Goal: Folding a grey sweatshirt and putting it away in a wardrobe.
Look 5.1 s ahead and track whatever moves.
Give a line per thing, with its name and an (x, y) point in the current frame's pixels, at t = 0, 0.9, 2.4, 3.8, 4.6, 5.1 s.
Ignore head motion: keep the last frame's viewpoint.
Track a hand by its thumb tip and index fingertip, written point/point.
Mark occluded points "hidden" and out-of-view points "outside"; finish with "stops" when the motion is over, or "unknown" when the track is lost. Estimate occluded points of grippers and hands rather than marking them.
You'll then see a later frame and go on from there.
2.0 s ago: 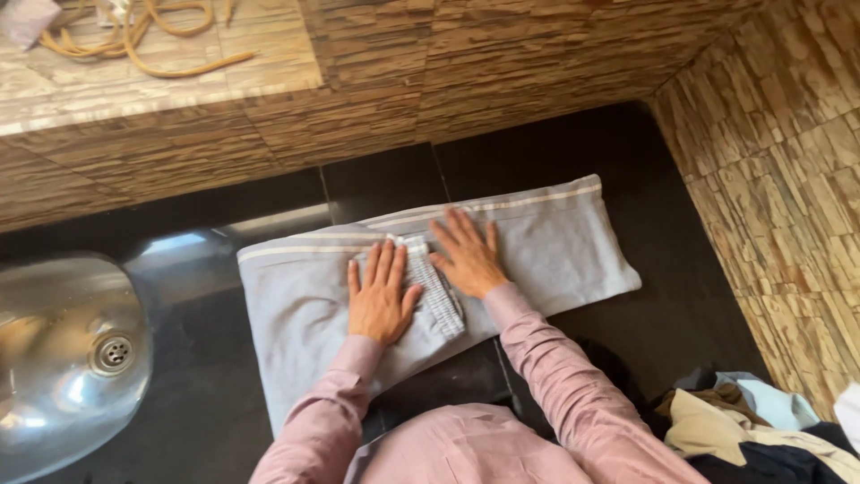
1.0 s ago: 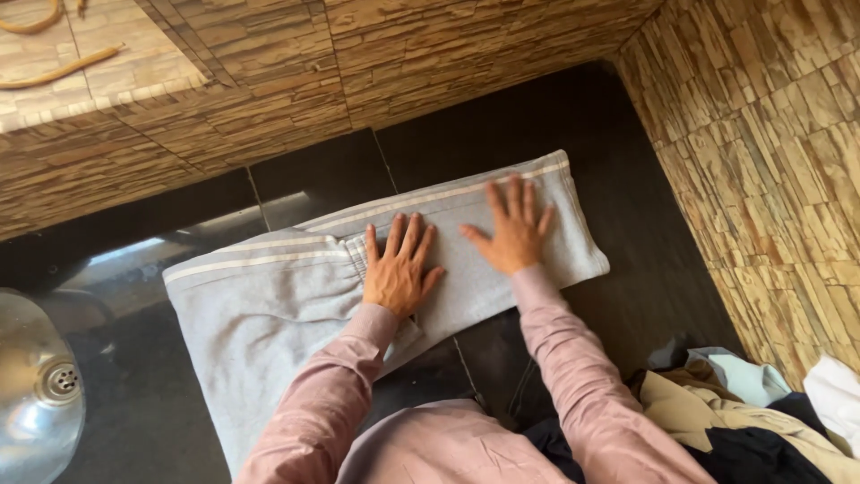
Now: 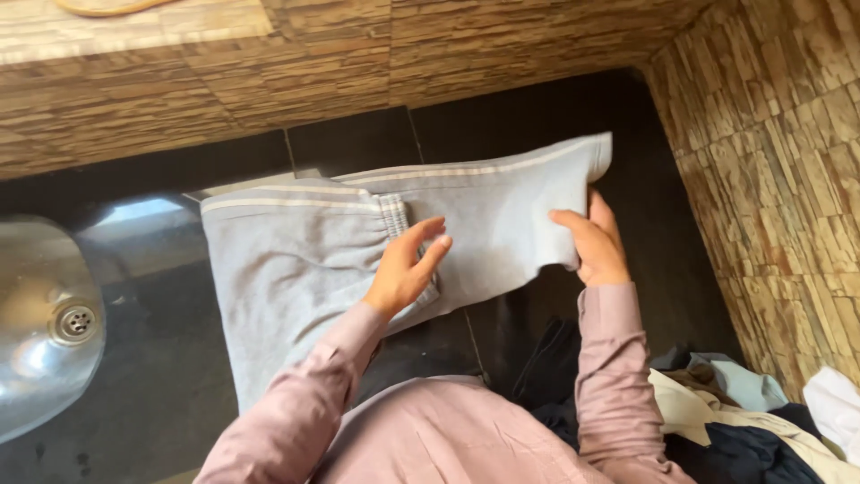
grey sweatpants with white stripes: (396, 249) (319, 292) (329, 275) (342, 270) (333, 295) (329, 311)
left hand: (444, 242)/(440, 222) (231, 296)/(208, 275) (352, 268)/(333, 231) (297, 242)/(311, 254) (267, 267)/(266, 270) (291, 295)/(285, 265)
right hand: (550, 216)/(560, 184) (312, 344)/(298, 289) (408, 270)/(448, 243) (334, 302)/(323, 247) (364, 229)/(403, 229) (347, 253)/(346, 227)

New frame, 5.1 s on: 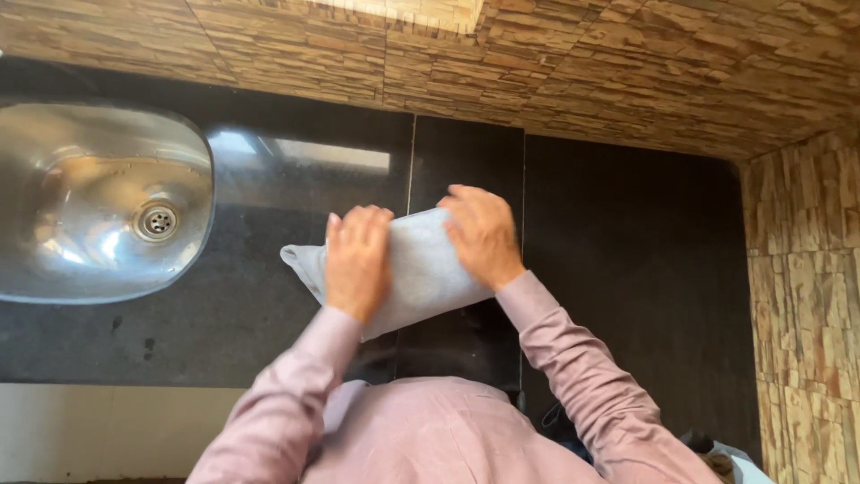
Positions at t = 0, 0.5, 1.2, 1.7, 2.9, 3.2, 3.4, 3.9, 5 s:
grey sweatpants with white stripes: (410, 269) (415, 256) (415, 248) (413, 282) (429, 278) (422, 276) (419, 272) (433, 273) (427, 283)
left hand: (380, 243)/(385, 215) (414, 255)/(390, 215) (374, 240)/(328, 210) (351, 218)/(353, 199) (406, 209)/(387, 202) (372, 190)/(357, 177) (385, 191)/(365, 165) (374, 221)/(357, 212) (378, 254)/(385, 208)
right hand: (445, 222)/(451, 199) (425, 266)/(422, 216) (458, 237)/(473, 197) (398, 201)/(395, 185) (415, 207)/(405, 199) (440, 213)/(449, 181) (487, 246)/(509, 216) (492, 267)/(516, 245) (463, 289)/(460, 248)

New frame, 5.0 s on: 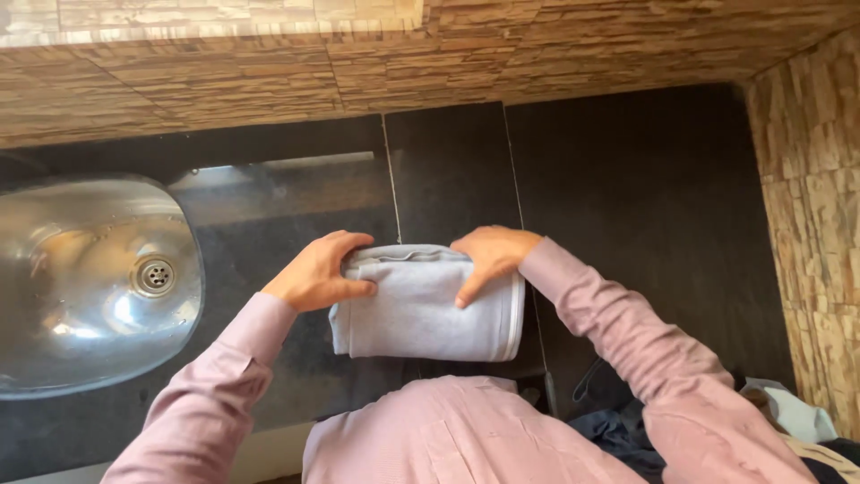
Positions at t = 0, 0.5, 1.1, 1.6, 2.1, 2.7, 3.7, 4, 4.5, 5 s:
grey sweatpants with white stripes: (427, 304) (419, 207) (418, 235) (414, 231) (413, 233) (414, 233) (412, 241) (410, 239) (404, 245) (407, 247)
left hand: (371, 289)/(368, 235) (352, 262)/(356, 241) (345, 245)/(319, 230) (328, 222)/(306, 194) (335, 180)/(335, 193) (358, 230)/(336, 202) (357, 262)/(338, 243) (353, 276)/(310, 271) (347, 282)/(353, 270) (333, 302)/(308, 280)
right hand: (465, 305)/(455, 256) (462, 246)/(435, 213) (497, 245)/(501, 239) (490, 230)/(514, 209) (487, 234)/(494, 224) (509, 244)/(509, 243) (430, 303)/(453, 239) (437, 292)/(453, 236) (392, 305)/(377, 277) (399, 315)/(379, 281)

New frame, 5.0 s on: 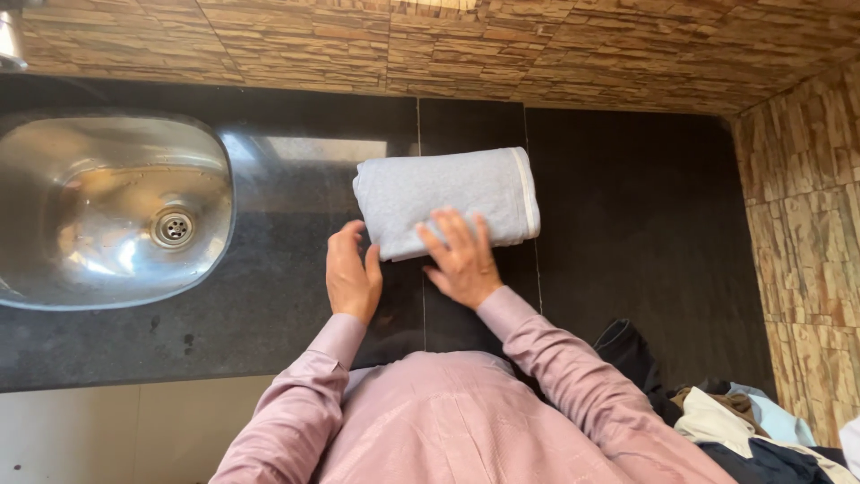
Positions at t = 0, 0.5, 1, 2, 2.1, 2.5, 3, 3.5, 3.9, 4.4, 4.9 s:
grey sweatpants with white stripes: (445, 202) (451, 202) (444, 190) (137, 396) (80, 457) outside outside hidden hidden hidden hidden
left hand: (370, 247)/(350, 223) (386, 229)/(372, 226) (372, 207)/(358, 176) outside outside outside outside unknown
right hand: (428, 268)/(419, 226) (514, 212)/(521, 211) (504, 207)/(535, 184) (236, 331)/(215, 251) (183, 378)/(155, 289) outside outside unknown

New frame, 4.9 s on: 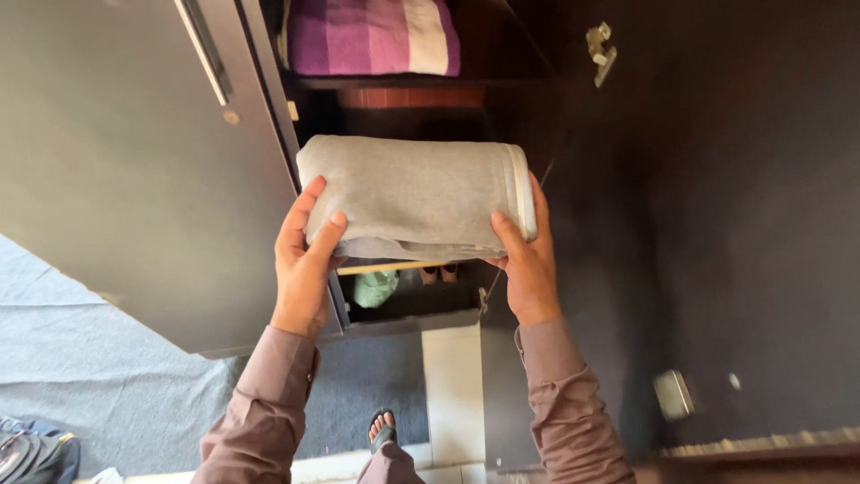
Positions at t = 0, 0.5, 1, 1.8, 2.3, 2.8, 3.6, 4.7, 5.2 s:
grey sweatpants with white stripes: (415, 196) (397, 94) (384, 5) (362, 7) (360, 9) (362, 11) (357, 15) (360, 15) (365, 20)
left hand: (338, 218)/(323, 181) (315, 80)/(301, 53) outside outside (302, 18)/outside (301, 30)/outside (328, 23)/outside (324, 39)/outside (346, 89)/(344, 29)
right hand: (498, 216)/(524, 173) (451, 91)/(478, 57) outside outside outside (422, 11)/(430, 0) outside (400, 14)/outside (391, 82)/(412, 35)

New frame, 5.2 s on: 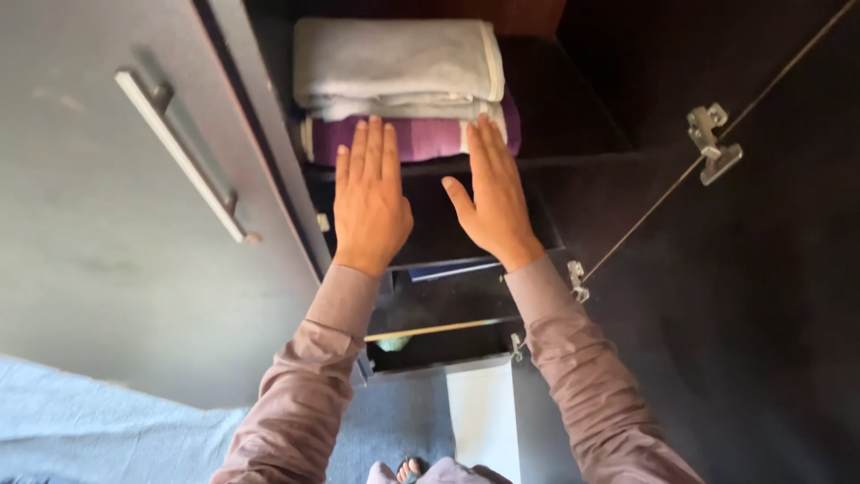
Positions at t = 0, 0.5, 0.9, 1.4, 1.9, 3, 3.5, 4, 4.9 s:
left hand: (386, 194)/(385, 123) (429, 350)/(417, 298) outside/(427, 441) outside outside unknown
right hand: (445, 182)/(474, 124) (449, 358)/(451, 301) outside/(471, 457) outside outside unknown

